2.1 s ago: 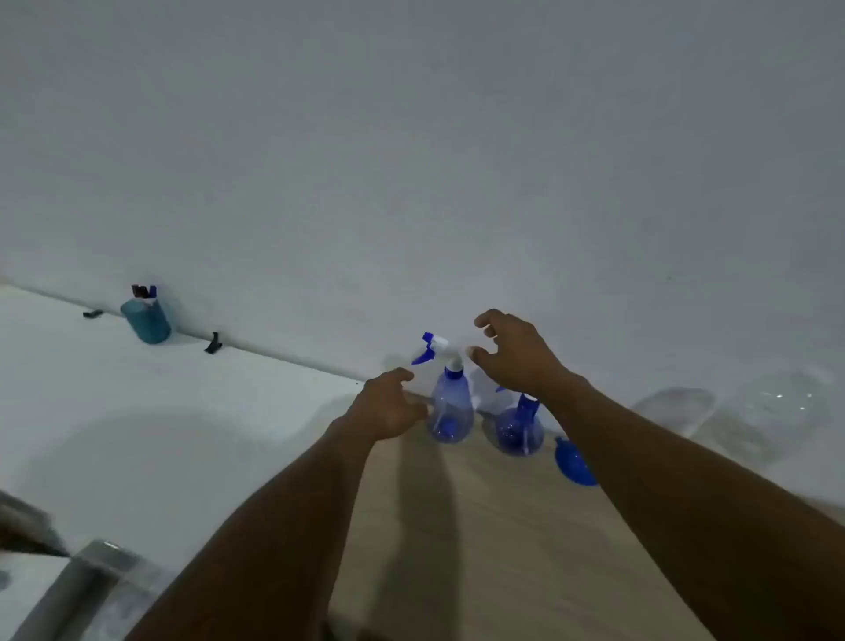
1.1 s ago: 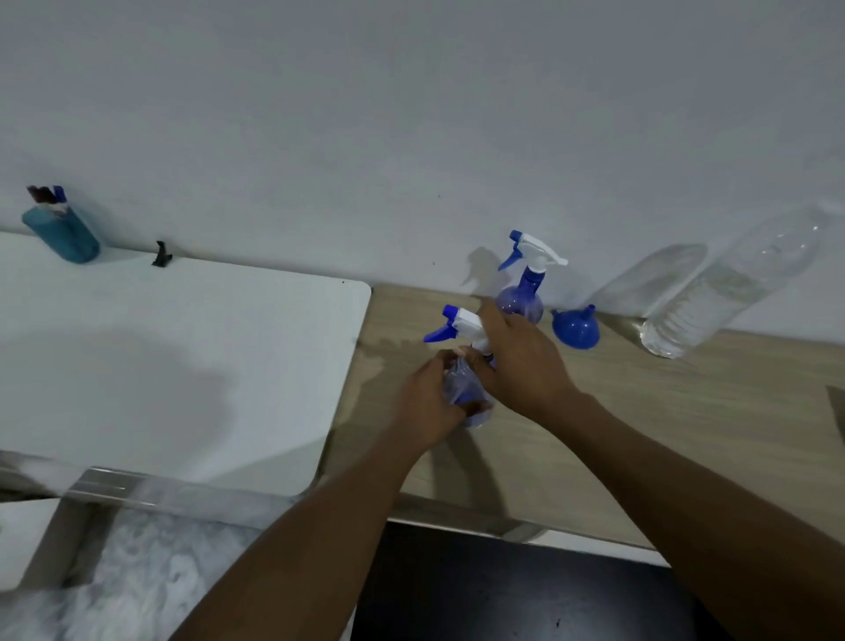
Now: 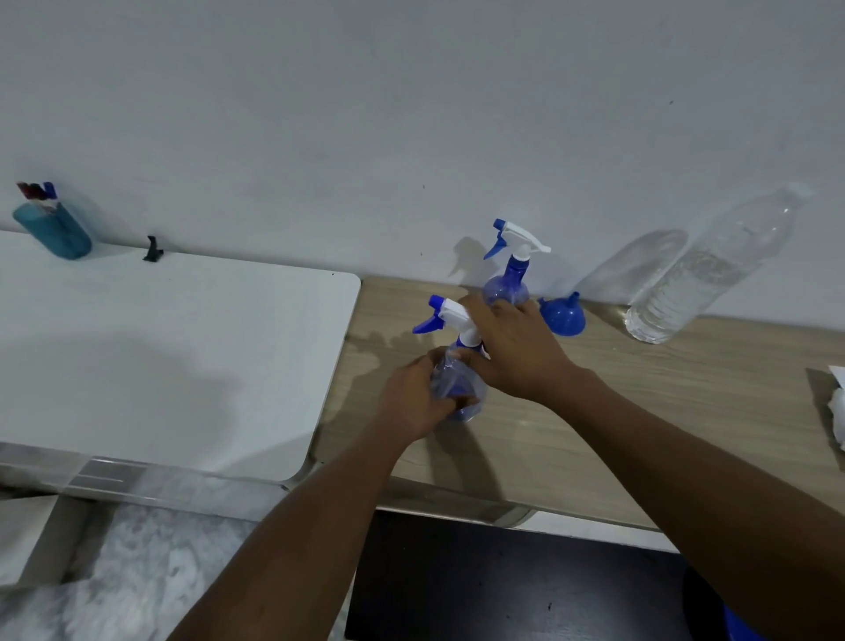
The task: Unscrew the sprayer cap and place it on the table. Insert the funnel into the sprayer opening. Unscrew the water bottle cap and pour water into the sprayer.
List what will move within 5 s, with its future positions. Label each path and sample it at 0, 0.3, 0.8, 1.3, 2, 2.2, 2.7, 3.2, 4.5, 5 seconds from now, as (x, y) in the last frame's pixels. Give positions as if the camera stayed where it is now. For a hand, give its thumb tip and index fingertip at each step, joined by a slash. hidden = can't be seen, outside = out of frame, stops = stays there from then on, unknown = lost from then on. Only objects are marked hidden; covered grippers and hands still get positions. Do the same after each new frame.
tall translucent blue spray bottle: (458, 383) (458, 382) (463, 380) (481, 376) (500, 372) (499, 373) (495, 377) (491, 377) (523, 384) (523, 384)
white spray nozzle with dark blue trigger: (449, 316) (448, 316) (572, 181) (583, 381) (598, 390) stops
blue plastic funnel: (562, 315) (562, 315) (562, 315) (562, 315) (550, 339) (548, 307) (513, 300) (519, 322) stops
large clear plastic water bottle: (710, 267) (710, 267) (710, 267) (710, 267) (710, 267) (710, 267) (710, 267) (710, 267) (734, 278) (753, 362)
small white bottle cap: (797, 192) (797, 192) (797, 192) (797, 192) (797, 192) (797, 192) (797, 192) (797, 192) (802, 211) outside
left hand: (475, 399)/(451, 357) (471, 398)/(451, 357) (478, 402)/(457, 358) (492, 399)/(474, 355) (510, 397)/(489, 353) (511, 398)/(488, 351) (509, 396)/(486, 351) (513, 403)/(481, 357) (769, 335)/(704, 281) (801, 396)/(717, 335)
right hand: (453, 356)/(460, 310) (459, 360)/(448, 309) (570, 195)/(574, 208) (586, 373)/(602, 395) (543, 352)/(566, 326) (544, 288)/(557, 288) (508, 319)/(537, 288) (511, 373)/(552, 298) (771, 217)/(780, 205) (825, 288)/(818, 282)

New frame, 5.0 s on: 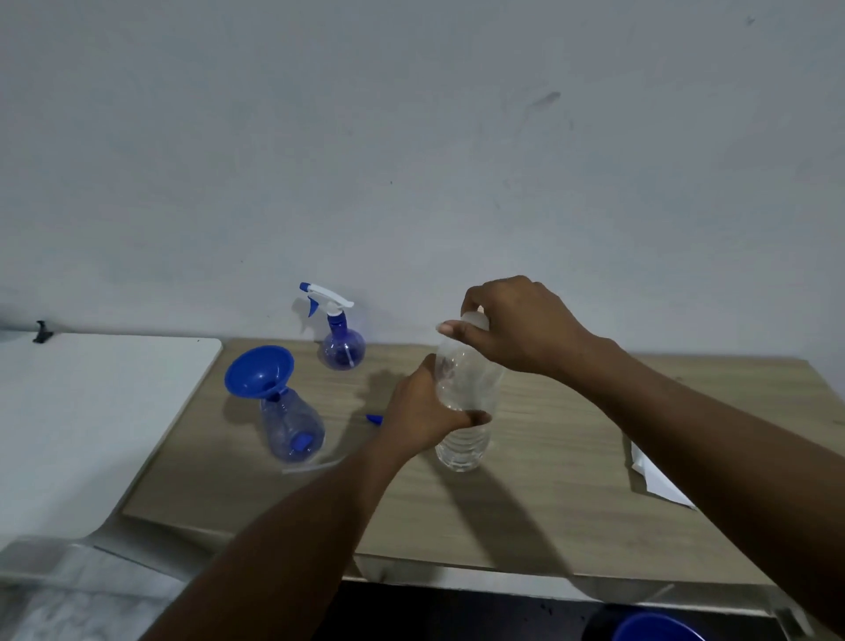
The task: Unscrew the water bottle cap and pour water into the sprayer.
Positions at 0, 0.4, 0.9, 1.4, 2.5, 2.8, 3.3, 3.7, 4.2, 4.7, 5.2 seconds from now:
tall translucent blue spray bottle: (292, 426) (292, 426) (292, 426) (292, 426) (274, 422) (278, 424) (278, 424) (278, 424) (276, 424) (277, 425) (291, 429)
large clear plastic water bottle: (465, 390) (459, 402) (463, 402) (463, 400) (373, 387) (368, 407) (387, 399) (383, 395) (384, 392) (390, 389) (403, 384)
small white bottle cap: (473, 320) (462, 336) (521, 308) (498, 473) (468, 477) stops
left hand: (495, 417)/(455, 368) (481, 432)/(450, 380) (476, 439)/(451, 379) (461, 452)/(442, 398) (287, 433)/(277, 408) (290, 435)/(284, 406) (290, 433)/(286, 401) (288, 434)/(286, 407) (288, 434)/(286, 402) (291, 433)/(287, 402) (302, 438)/(298, 410)
right hand: (439, 323)/(469, 317) (450, 357)/(444, 317) (513, 328)/(503, 299) (496, 481)/(498, 457) (345, 400)/(372, 348) (337, 419)/(356, 364) (358, 406)/(370, 347) (354, 401)/(362, 342) (358, 399)/(362, 342) (365, 398)/(367, 339) (380, 400)/(413, 355)

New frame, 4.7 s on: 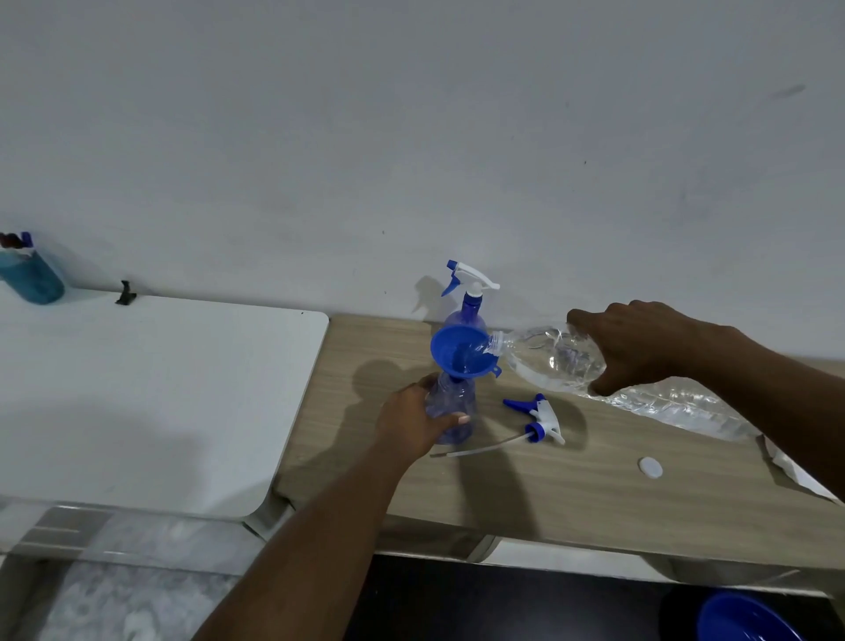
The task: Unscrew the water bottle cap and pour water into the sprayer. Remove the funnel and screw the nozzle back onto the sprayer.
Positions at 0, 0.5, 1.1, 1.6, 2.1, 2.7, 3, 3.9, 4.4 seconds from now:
tall translucent blue spray bottle: (452, 407) (469, 412) (482, 413) (475, 413) (454, 411) (440, 414) (441, 414) (444, 423) (444, 424)
white spray nozzle with dark blue trigger: (543, 416) (543, 416) (543, 416) (543, 416) (543, 416) (543, 416) (538, 420) (583, 261) (453, 335)
blue plastic funnel: (463, 350) (463, 350) (463, 350) (484, 358) (510, 339) (485, 405) (484, 415) stops
large clear plastic water bottle: (610, 378) (609, 373) (634, 373) stops
left hand: (473, 417)/(449, 384) (480, 422)/(466, 392) (485, 424)/(480, 394) (487, 420)/(470, 394) (464, 428)/(449, 385) (452, 433)/(436, 388) (450, 434)/(436, 389) (452, 437)/(439, 397) (453, 435)/(439, 398)
right hand: (583, 386)/(571, 325) (589, 388)/(617, 344) (597, 381)/(659, 352) (479, 401)/(476, 321) (492, 360)/(510, 322) (489, 404)/(513, 391) (526, 440)/(535, 433) (541, 287)/(582, 236) (441, 378)/(445, 310)

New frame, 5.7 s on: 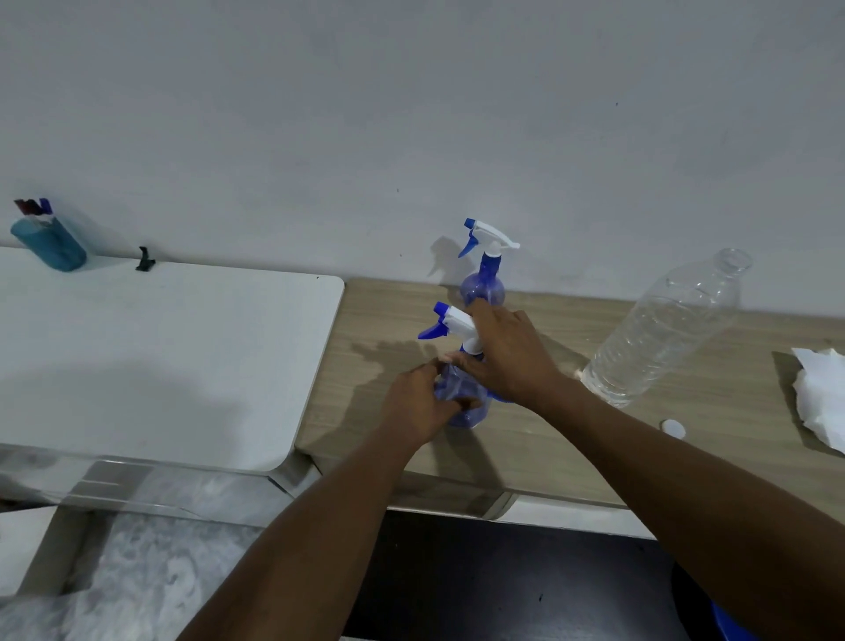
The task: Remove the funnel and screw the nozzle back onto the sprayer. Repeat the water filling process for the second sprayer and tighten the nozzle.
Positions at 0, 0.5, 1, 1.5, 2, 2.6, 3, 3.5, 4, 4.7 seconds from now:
tall translucent blue spray bottle: (461, 391) (464, 392) (466, 394) (492, 413) (560, 490) (567, 479) (528, 434) (426, 288) stops
white spray nozzle with dark blue trigger: (456, 324) (461, 324) (464, 324) (483, 321) (489, 389) (484, 384) (481, 329) (428, 223) (418, 224) (418, 224)
round translucent blue spray bottle: (482, 288) (482, 288) (482, 288) (482, 288) (482, 288) (482, 288) (482, 288) (482, 288) (482, 288) (486, 317)
left hand: (471, 397)/(451, 371) (476, 401)/(457, 371) (475, 398)/(459, 374) (502, 418)/(485, 385) (365, 399)/(365, 382) (351, 391)/(361, 381) (356, 375)/(368, 366) (374, 315)/(377, 304) (402, 316)/(401, 296) (483, 354)/(465, 305)
right hand: (452, 353)/(468, 320) (456, 353)/(467, 317) (462, 358)/(468, 321) (474, 342)/(485, 322) (471, 385)/(483, 407) (474, 393)/(485, 405) (467, 327)/(478, 335) (435, 233)/(441, 234) (439, 191)/(449, 205) (495, 262)/(503, 253)

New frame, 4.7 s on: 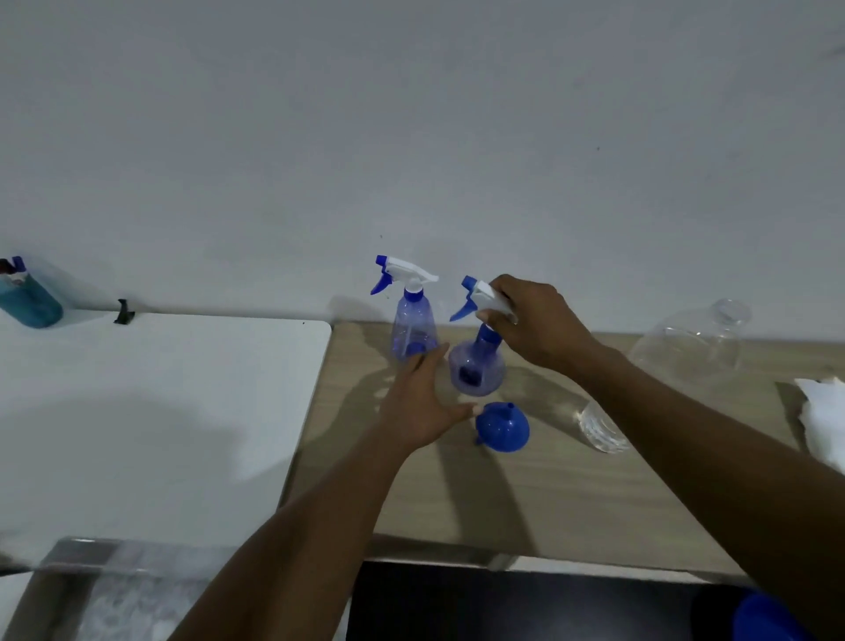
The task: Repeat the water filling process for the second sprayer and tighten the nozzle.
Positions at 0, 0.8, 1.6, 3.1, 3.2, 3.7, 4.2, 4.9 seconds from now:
blue plastic funnel: (502, 426) (502, 426) (502, 426) (502, 426) (502, 426) (494, 419) (492, 378) (504, 411)
round translucent blue spray bottle: (477, 366) (464, 470) (464, 467) (467, 466) (468, 466) (467, 464) (478, 462) (483, 463)
white spray nozzle with lighter blue trigger: (485, 297) (456, 420) (458, 416) (553, 457) (550, 457) (560, 462) stops
left hand: (475, 408)/(454, 354) (479, 491)/(464, 442) (476, 490)/(461, 440) (480, 492)/(461, 443) (481, 493)/(463, 444) (481, 492)/(463, 441) (492, 487)/(474, 435) (496, 485)/(483, 440)
right hand: (482, 312)/(490, 302) (464, 453)/(458, 414) (459, 451)/(463, 406) (569, 456)/(573, 463) (560, 453)/(575, 450) (496, 442)/(502, 403) (483, 382)/(501, 360) (528, 470)/(559, 388)

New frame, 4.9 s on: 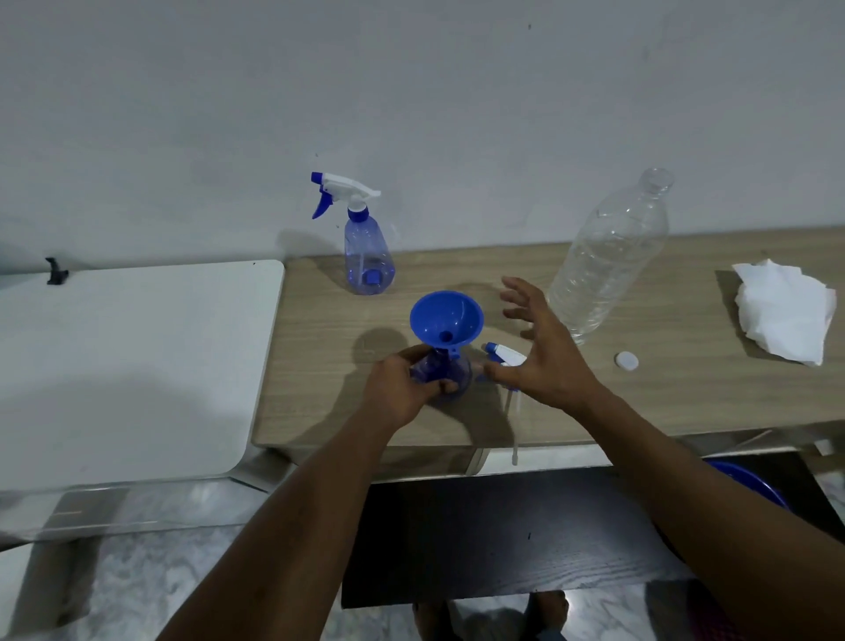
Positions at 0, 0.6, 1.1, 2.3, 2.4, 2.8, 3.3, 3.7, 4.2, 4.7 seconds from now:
large clear plastic water bottle: (609, 256) (599, 254) (585, 298) (605, 319) (606, 320) (606, 319) (596, 307) (575, 252) (570, 247) (573, 243)
right hand: (478, 366)/(503, 286) (559, 255)/(615, 234) (552, 324)/(561, 260) (575, 343)/(561, 272) (576, 342)/(562, 271) (577, 341)/(562, 271) (556, 325)/(567, 259) (541, 261)/(593, 227) (543, 259)/(609, 219) (415, 347)/(449, 276)

